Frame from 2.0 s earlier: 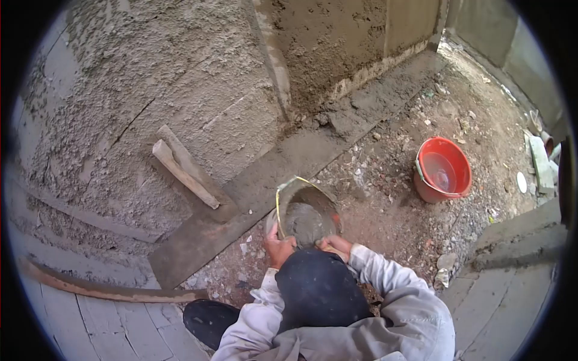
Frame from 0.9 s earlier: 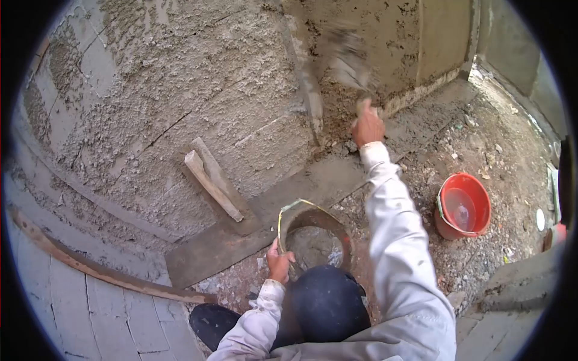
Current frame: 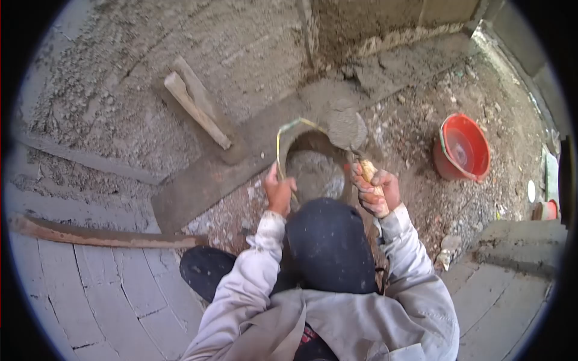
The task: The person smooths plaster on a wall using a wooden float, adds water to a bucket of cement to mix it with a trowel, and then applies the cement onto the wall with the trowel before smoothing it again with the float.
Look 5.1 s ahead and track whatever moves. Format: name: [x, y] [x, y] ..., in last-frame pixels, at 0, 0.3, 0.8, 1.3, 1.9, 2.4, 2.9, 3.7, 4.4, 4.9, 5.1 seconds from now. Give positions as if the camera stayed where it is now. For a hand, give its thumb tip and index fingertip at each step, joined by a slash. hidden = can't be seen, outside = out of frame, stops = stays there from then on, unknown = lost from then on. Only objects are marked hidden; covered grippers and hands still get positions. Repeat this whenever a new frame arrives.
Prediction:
trowel with wooden handle: [354, 149] [510, 64] outside [332, 194] [456, 76] hidden [341, 174] [497, 70] [358, 166] [341, 185] [382, 128]
left hand: [292, 180]/[287, 160] [293, 184]/[285, 159] [289, 182]/[282, 158] [307, 184]/[300, 163] [291, 181]/[286, 159] [291, 182]/[283, 159] [302, 181]/[297, 157] [293, 176]/[289, 152] [292, 185]/[288, 161] [294, 179]/[289, 154] [288, 181]/[282, 159]
right hand: [378, 178]/[361, 169] [481, 73]/[483, 57] [356, 8]/outside [337, 202]/[332, 203] [440, 116]/[438, 95] unknown

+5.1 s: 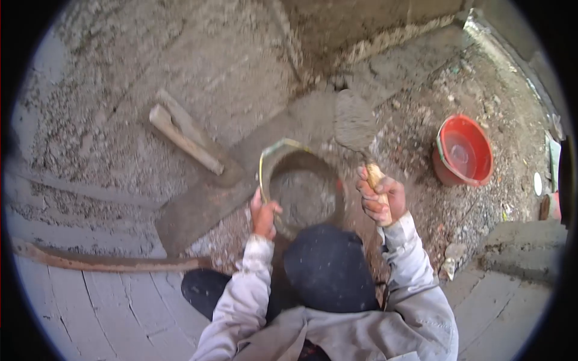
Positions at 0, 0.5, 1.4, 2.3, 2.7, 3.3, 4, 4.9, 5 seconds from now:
trowel with wooden handle: [366, 151] [482, 32] [338, 204] outside [334, 205] [396, 106] outside [336, 179] [369, 135]
cement bucket with yellow handle: [303, 190] [331, 157] [293, 231] [318, 172] [336, 186] [312, 182] [333, 140] [246, 236] [242, 238]
left hand: [277, 207]/[270, 185] [278, 209]/[271, 183] [282, 209]/[276, 183] [280, 209]/[272, 184] [304, 203]/[298, 177] [279, 204]/[271, 182] [276, 208]/[269, 183] stops
right hand: [381, 186]/[367, 176] [444, 6]/[462, 12] [356, 223]/[344, 222] [372, 4]/outside [332, 212]/[334, 217] [412, 154]/[395, 137] [389, 19]/[389, 13] [361, 207]/[344, 199] [392, 186]/[370, 167]

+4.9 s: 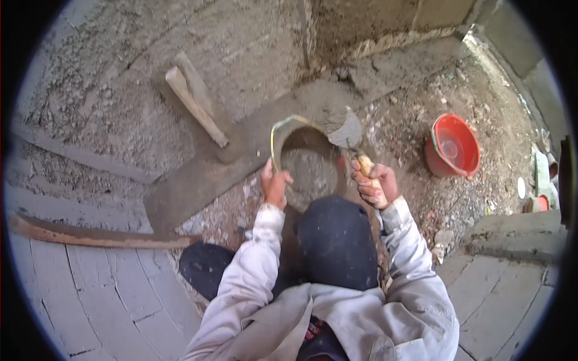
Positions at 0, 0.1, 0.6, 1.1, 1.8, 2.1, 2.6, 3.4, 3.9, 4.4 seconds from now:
trowel with wooden handle: [353, 147] [393, 104] hidden [337, 134] [362, 142] [526, 49] hidden [354, 178] [523, 43] hidden
cement bucket with yellow handle: [309, 162] [308, 163] [311, 156] [309, 157] [313, 161] [313, 159] [310, 155] [354, 155] [369, 164] [369, 164]
left hand: [288, 176]/[282, 153] [286, 176]/[281, 157] [288, 178]/[281, 154] [288, 179]/[281, 157] [291, 177]/[284, 156] [291, 179]/[284, 157] [289, 181]/[282, 157] [337, 168]/[337, 142] [292, 161]/[280, 150] [66, 286]/[72, 271]
right hand: [375, 173]/[359, 165] [410, 146]/[393, 130] unknown

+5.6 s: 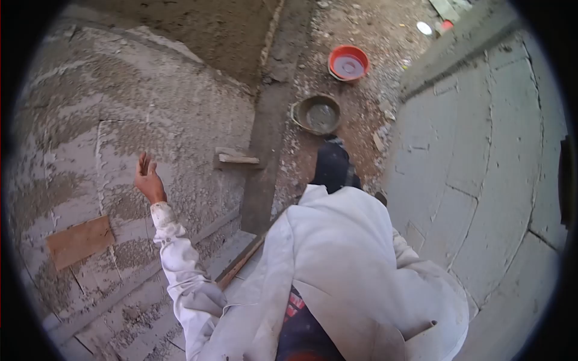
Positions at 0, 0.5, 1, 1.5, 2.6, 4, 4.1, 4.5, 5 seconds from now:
trowel with wooden handle: hidden [329, 88] [238, 57] [217, 44] [257, 101] [359, 99] stops
wooden float: [238, 159] [238, 159] [238, 159] [238, 159] [238, 159] [238, 159] [238, 159] [238, 159] [228, 141]
left hand: [152, 164]/[143, 154] [56, 86]/[50, 73] [63, 72]/[55, 62] [64, 70]/[56, 61] [70, 64]/[59, 60] [77, 102]/[74, 94] [126, 110]/[125, 101] [232, 163]/[234, 172] [225, 158]/[224, 159]
right hand: [373, 218]/[378, 217] [315, 81]/[316, 82] [226, 48]/[227, 48] [207, 38]/[209, 38] [264, 85]/[262, 77] [377, 165]/[378, 166] [372, 136]/[372, 135] [377, 106]/[378, 105] [277, 130]/[278, 132]

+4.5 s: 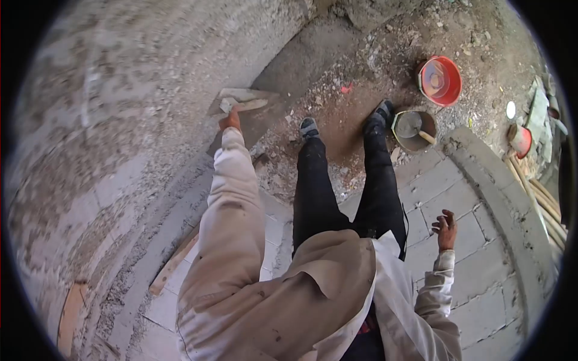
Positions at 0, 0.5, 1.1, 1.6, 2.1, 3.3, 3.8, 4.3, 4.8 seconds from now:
wooden float: [244, 102] [255, 116] [401, 46] hidden outside outside outside outside outside
left hand: [234, 106]/[232, 116] [241, 150]/[236, 142] [259, 152]/[255, 142] [106, 114]/[93, 108] [139, 91]/[110, 88] [129, 108]/[108, 104] [129, 105]/[111, 103] unknown
right hand: [441, 218]/[442, 211] [345, 171]/[341, 165] [400, 61]/[394, 53] unknown

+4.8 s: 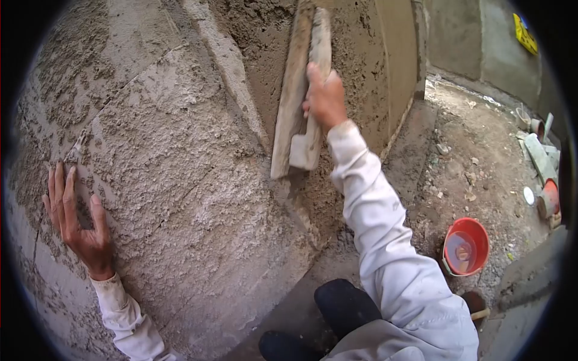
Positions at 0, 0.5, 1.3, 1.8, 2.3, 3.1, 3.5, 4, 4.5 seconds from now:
wooden float: [301, 90] [304, 102] [326, 116] [337, 134] [249, 129] [292, 193] [297, 192] [285, 156] [309, 193]
left hand: [86, 193]/[73, 164] [87, 194]/[68, 165] [94, 184]/[60, 159] [101, 185]/[58, 160] [106, 192]/[65, 163] [111, 181]/[69, 162] [100, 183]/[67, 164] [114, 193]/[59, 168] [75, 185]/[54, 174]
right hand: [311, 66]/[311, 79] [314, 85]/[316, 95] [342, 94]/[339, 105] [350, 115]/[345, 126] [260, 91]/[278, 89] [298, 207]/[306, 207] [306, 213]/[314, 206] [286, 150]/[298, 153] [318, 176]/[317, 178]

